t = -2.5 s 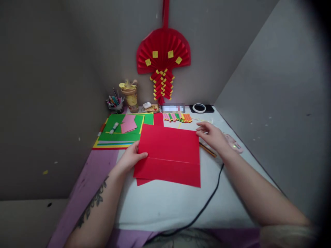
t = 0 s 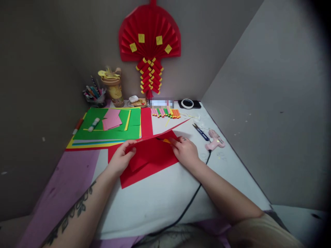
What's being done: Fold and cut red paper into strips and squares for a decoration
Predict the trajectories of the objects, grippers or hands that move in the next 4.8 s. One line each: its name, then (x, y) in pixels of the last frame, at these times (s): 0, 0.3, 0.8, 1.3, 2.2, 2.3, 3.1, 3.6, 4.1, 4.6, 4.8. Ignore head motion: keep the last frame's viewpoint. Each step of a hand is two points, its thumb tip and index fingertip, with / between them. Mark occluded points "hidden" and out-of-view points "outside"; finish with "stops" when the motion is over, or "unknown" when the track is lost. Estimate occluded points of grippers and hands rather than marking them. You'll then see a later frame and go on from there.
large red paper sheet: (153, 147) (152, 138) (153, 141) (153, 140) (146, 131) (146, 131) (148, 134) stops
yellow utility knife: (166, 141) (166, 139) (167, 139) (170, 138) (183, 138) (183, 139) (182, 142) stops
left hand: (137, 147)/(138, 141) (136, 147)/(138, 142) (137, 147)/(140, 142) (137, 148)/(139, 142) (131, 144)/(133, 140) (131, 145)/(134, 140) stops
right hand: (174, 144)/(170, 139) (173, 143)/(169, 137) (175, 143)/(171, 138) (177, 142)/(174, 137) (184, 138)/(183, 129) (183, 138)/(182, 129) (182, 142)/(177, 133) (181, 143)/(176, 133) stops

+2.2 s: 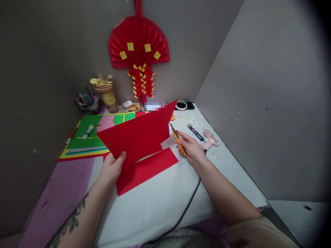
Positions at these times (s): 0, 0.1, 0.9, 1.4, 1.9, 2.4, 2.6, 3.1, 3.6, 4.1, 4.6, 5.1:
large red paper sheet: (141, 136) (141, 136) (142, 139) (143, 141) (143, 140) (143, 141) (143, 139) (140, 136) (152, 154) (151, 150) (149, 144) (147, 145)
yellow utility knife: (178, 141) (178, 141) (177, 144) (177, 145) (177, 146) (177, 146) (177, 146) (182, 143) (185, 134) (182, 136) (186, 145) (181, 154)
left hand: (125, 150)/(127, 145) (126, 151)/(128, 146) (126, 151)/(128, 147) (127, 152)/(128, 148) (127, 152)/(129, 148) (127, 152)/(129, 148) (127, 152)/(129, 148) (123, 149)/(123, 142) (130, 160)/(122, 143) (145, 175)/(148, 168) (143, 150)/(141, 149) (143, 145)/(143, 141)
right hand: (178, 140)/(177, 131) (178, 140)/(176, 131) (176, 144)/(172, 135) (176, 145)/(171, 136) (176, 147)/(170, 137) (175, 147)/(170, 137) (175, 147)/(170, 137) (180, 144)/(176, 135) (180, 144)/(178, 139) (178, 142)/(175, 141) (190, 149)/(185, 145) (183, 156)/(177, 150)

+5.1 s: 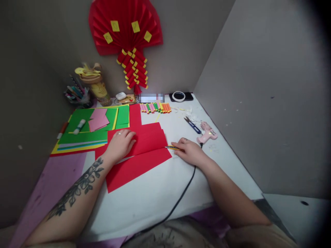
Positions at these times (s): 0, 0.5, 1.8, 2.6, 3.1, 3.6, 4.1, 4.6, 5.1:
large red paper sheet: (140, 140) (138, 141) (143, 150) stops
left hand: (135, 140)/(135, 136) (144, 156)/(150, 145) (144, 148)/(145, 137) (140, 144)/(145, 140) (145, 153)/(156, 152) stops
right hand: (177, 150)/(171, 144) (176, 152)/(170, 146) (186, 147)/(180, 144) (181, 147)/(175, 144) (177, 147)/(172, 144) (178, 147)/(172, 145) (179, 148)/(172, 146) (178, 150)/(171, 148) (177, 151)/(171, 148)

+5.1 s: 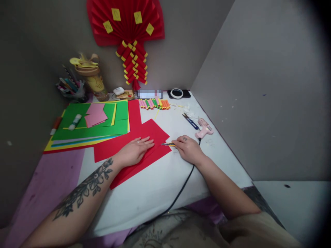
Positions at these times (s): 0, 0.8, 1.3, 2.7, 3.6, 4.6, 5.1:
yellow utility knife: (170, 145) (169, 139) (167, 140) (167, 142) (166, 144) (164, 147) (162, 148)
right hand: (177, 145)/(171, 143) (173, 138)/(168, 138) (173, 139)/(168, 139) (173, 142)/(168, 140) (172, 144)/(167, 143) (171, 147)/(166, 146) (168, 149)/(162, 148)

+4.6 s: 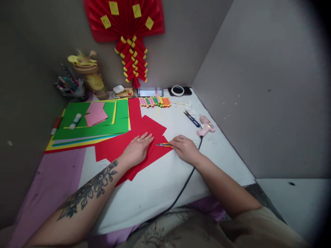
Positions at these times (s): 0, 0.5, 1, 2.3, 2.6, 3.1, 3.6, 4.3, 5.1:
yellow utility knife: (165, 145) (163, 147) (164, 148) (161, 151) (158, 152) (156, 156) (145, 171) (171, 131) (184, 130)
left hand: (146, 146)/(155, 138) (146, 146)/(155, 139) (150, 151)/(156, 147) (143, 154)/(151, 145) stops
right hand: (173, 145)/(167, 145) (169, 147)/(164, 146) (169, 148)/(163, 147) (168, 151)/(162, 151) (164, 153)/(158, 152) (163, 157)/(158, 156) (154, 169)/(150, 170) (175, 137)/(170, 132) (160, 130)/(161, 120)

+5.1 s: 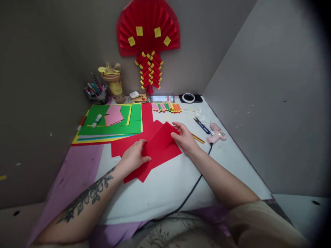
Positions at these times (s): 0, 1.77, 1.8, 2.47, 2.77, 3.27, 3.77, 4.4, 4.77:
large red paper sheet: (155, 149) (159, 146) (159, 146) (207, 85) (184, 103) (192, 103) (205, 97) (200, 99) (199, 101)
red paper strip: (167, 154) (167, 154) (167, 154) (167, 154) (167, 154) (162, 169) (148, 153) (154, 141) (149, 134)
red paper strip: (123, 146) (123, 146) (123, 146) (123, 146) (123, 146) (123, 146) (132, 141) (148, 141) (146, 136)
long red paper strip: hidden (146, 143) (146, 143) (136, 142) (151, 152) (154, 161) (147, 148) (150, 139) (149, 131)
right hand: (171, 133)/(172, 124) (160, 126)/(169, 133) (160, 126)/(168, 133) (222, 107)/(223, 104) (203, 118)/(204, 116) (209, 119)/(210, 117) (218, 119)/(219, 117) (215, 119)/(215, 117) (215, 120)/(215, 118)

